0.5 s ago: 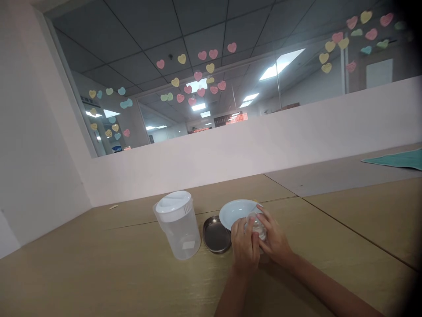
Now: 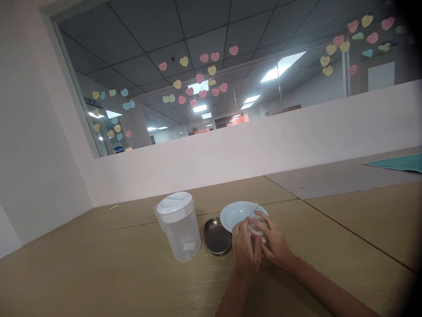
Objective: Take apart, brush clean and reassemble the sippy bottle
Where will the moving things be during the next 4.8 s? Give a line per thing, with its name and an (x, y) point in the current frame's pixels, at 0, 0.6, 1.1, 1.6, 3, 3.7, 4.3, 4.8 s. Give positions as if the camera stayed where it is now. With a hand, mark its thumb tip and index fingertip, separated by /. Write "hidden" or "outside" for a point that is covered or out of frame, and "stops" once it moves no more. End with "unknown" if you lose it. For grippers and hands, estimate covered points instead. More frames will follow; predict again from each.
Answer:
clear dome bottle cap: (256, 226) (256, 225) (257, 225) (258, 225) (257, 225) (258, 226) (258, 226) (262, 219)
left hand: (256, 235)/(250, 219) (256, 235)/(249, 218) (255, 235)/(251, 220) (255, 235)/(252, 221) (255, 235)/(251, 221) (257, 236)/(252, 221) (263, 240)/(252, 220) (268, 241)/(255, 221)
right hand: (257, 234)/(251, 219) (257, 238)/(252, 218) (258, 238)/(252, 218) (258, 238)/(252, 218) (258, 238)/(251, 218) (260, 238)/(251, 218) (262, 232)/(252, 218) (264, 229)/(261, 212)

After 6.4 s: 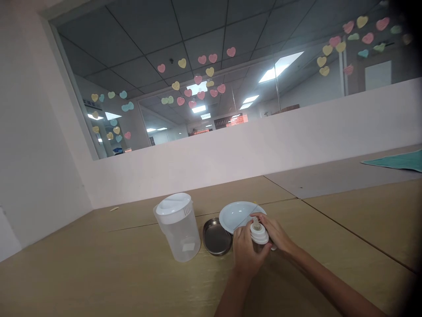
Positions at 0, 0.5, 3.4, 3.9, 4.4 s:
right hand: (260, 216)/(250, 217) (254, 232)/(255, 227) unknown

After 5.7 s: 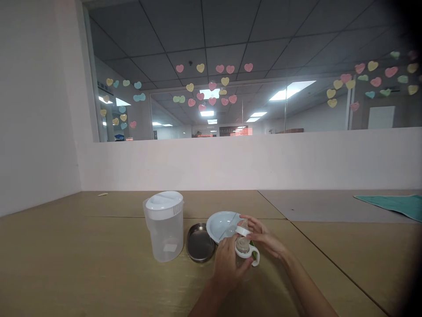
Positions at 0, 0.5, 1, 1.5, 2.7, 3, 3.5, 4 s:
white screw collar with nipple: (243, 230) (242, 235) (246, 231) (243, 235) (256, 218) (247, 219) (239, 223) (239, 221)
left hand: (251, 259)/(241, 236) (251, 257)/(238, 242) stops
right hand: (247, 236)/(240, 217) (244, 245)/(236, 228) (242, 239)/(239, 228) (240, 246)/(237, 233) (249, 213)/(255, 213) (245, 213)/(248, 213) (236, 219)/(235, 216) (235, 220)/(235, 216)

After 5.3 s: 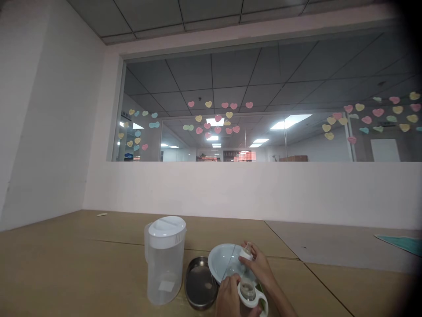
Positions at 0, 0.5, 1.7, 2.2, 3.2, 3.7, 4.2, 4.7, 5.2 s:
left hand: (259, 308)/(243, 284) (260, 309)/(246, 286) (261, 311)/(247, 288) (260, 311)/(246, 288) (261, 311)/(246, 288) (260, 310)/(246, 289) (262, 312)/(246, 286) (264, 314)/(247, 286) (265, 316)/(248, 286)
right hand: (241, 257)/(244, 242) (243, 260)/(247, 252) (248, 262)/(251, 252) (251, 256)/(246, 247) (254, 268)/(245, 272) (248, 256)/(247, 247) (247, 259)/(246, 250) (246, 258)/(246, 252) (245, 259)/(245, 259)

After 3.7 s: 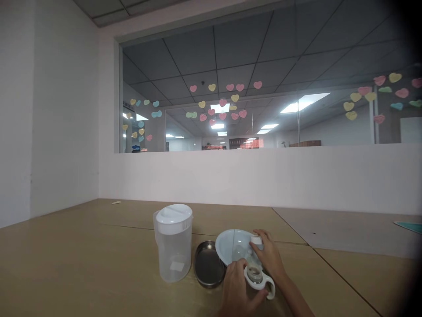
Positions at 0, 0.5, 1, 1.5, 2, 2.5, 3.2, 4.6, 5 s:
white screw collar with nipple: (256, 241) (255, 244) (254, 242) (254, 245) (255, 245) (254, 247) (254, 247) (251, 256) (251, 256)
clear plastic pitcher with white lid: (175, 243) (175, 243) (175, 243) (175, 243) (175, 243) (175, 243) (175, 243) (174, 241) (184, 236)
left hand: (266, 290)/(252, 270) (268, 292)/(252, 268) (270, 293)/(254, 268) (271, 295)/(254, 268) (272, 296)/(254, 268) (271, 295)/(255, 268) (272, 296)/(255, 268) (190, 242)/(161, 245) (192, 243)/(174, 233)
right hand: (255, 241)/(253, 232) (254, 243)/(252, 234) (252, 242)/(253, 237) (251, 243)/(251, 243) (251, 243)/(251, 243) (250, 244)/(251, 246) (250, 245)/(252, 246) (269, 243)/(263, 246) (261, 276)/(257, 270)

